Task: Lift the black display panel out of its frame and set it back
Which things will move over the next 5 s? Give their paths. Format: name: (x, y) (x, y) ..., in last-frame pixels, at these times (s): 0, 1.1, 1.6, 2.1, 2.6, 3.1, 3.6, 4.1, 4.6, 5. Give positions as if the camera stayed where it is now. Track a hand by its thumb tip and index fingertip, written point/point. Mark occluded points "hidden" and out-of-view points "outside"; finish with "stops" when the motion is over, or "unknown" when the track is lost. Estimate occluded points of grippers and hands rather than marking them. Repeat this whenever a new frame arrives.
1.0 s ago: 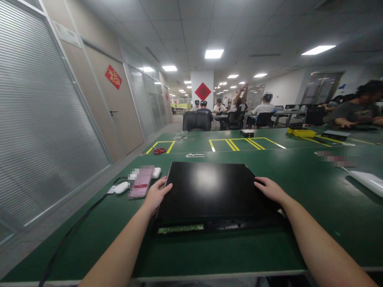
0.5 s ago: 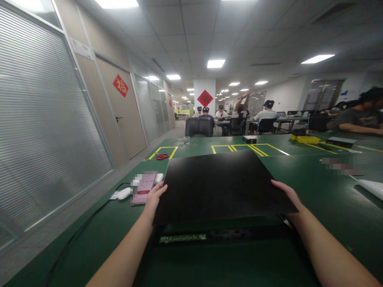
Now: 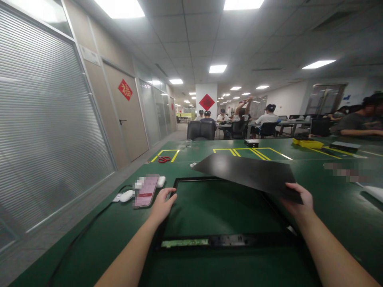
black display panel: (254, 173) (289, 179) (283, 178) (280, 178) (280, 177) (255, 174) (221, 184) (216, 191) (213, 193) (213, 196)
left hand: (175, 195)/(175, 192) (175, 202)/(177, 199) (175, 202)/(177, 199) (175, 203)/(178, 201) (175, 203)/(177, 200) (176, 195)/(175, 191) (171, 192)/(173, 183) (167, 200)/(168, 190) (169, 196)/(173, 182) (169, 199)/(171, 183)
right hand: (285, 184)/(290, 182) (299, 190)/(321, 192) (287, 191)/(302, 187) (283, 193)/(283, 186) (284, 186)/(291, 186) (285, 184)/(289, 181) (271, 191)/(268, 186) (270, 189)/(268, 186) (268, 186)/(264, 185) (267, 188)/(264, 187)

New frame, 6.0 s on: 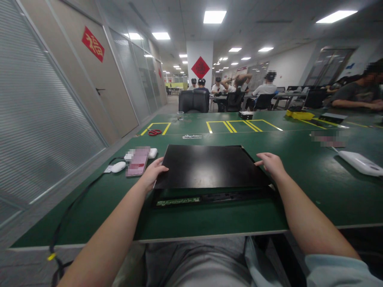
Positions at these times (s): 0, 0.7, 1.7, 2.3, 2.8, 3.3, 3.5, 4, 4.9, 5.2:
left hand: (169, 170)/(168, 159) (172, 171)/(171, 160) (173, 170)/(171, 160) (173, 167)/(170, 160) (173, 172)/(169, 165) (172, 174)/(170, 168) (172, 175)/(169, 169) (173, 175)/(169, 169) (162, 174)/(168, 165) (163, 173)/(168, 165)

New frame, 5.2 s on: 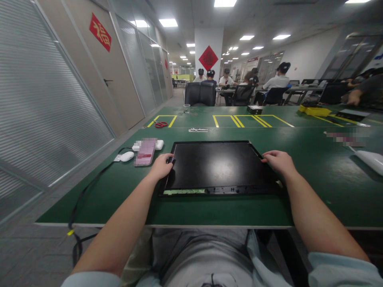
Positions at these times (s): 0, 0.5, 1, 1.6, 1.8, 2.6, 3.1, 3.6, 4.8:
left hand: (169, 164)/(174, 156) (169, 164)/(174, 157) (169, 165)/(175, 158) (169, 165)/(174, 158) (169, 165)/(174, 158) (172, 161)/(170, 156) (169, 163)/(172, 159) (169, 162)/(171, 160) (174, 156)/(163, 148)
right hand: (266, 158)/(262, 157) (266, 158)/(262, 156) (272, 143)/(267, 143) (272, 141)/(260, 139) (273, 140)/(257, 137) (248, 156)/(253, 145) (247, 160)/(250, 154) stops

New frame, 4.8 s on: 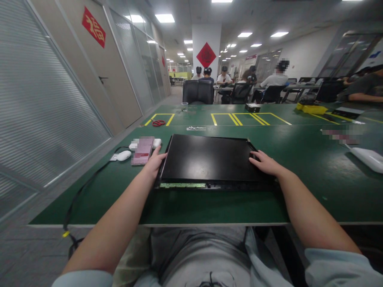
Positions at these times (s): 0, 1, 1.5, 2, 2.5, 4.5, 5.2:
black display panel: (212, 158) (212, 156) (211, 156) (209, 152) (219, 146) (280, 141) (262, 140)
left hand: (172, 155)/(160, 146) (168, 151)/(176, 144) (170, 152)/(173, 147) unknown
right hand: (247, 158)/(248, 152) (248, 158)/(249, 153) (248, 157)/(249, 152) (257, 145)/(254, 148) (273, 142)/(260, 137) (284, 148)/(293, 150) unknown

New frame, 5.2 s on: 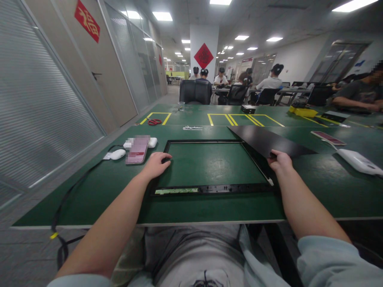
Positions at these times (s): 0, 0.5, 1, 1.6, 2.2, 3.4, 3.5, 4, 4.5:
black display panel: (256, 141) (243, 140) (234, 141) (218, 141) (214, 129) (213, 133) (214, 131) (211, 139) (211, 145)
left hand: (170, 162)/(173, 160) (170, 161)/(172, 157) (165, 151)/(166, 149) (167, 150)/(164, 143) (164, 149)/(153, 140) (170, 152)/(163, 143) (169, 151)/(162, 143) (168, 150)/(161, 144) (169, 154)/(163, 148)

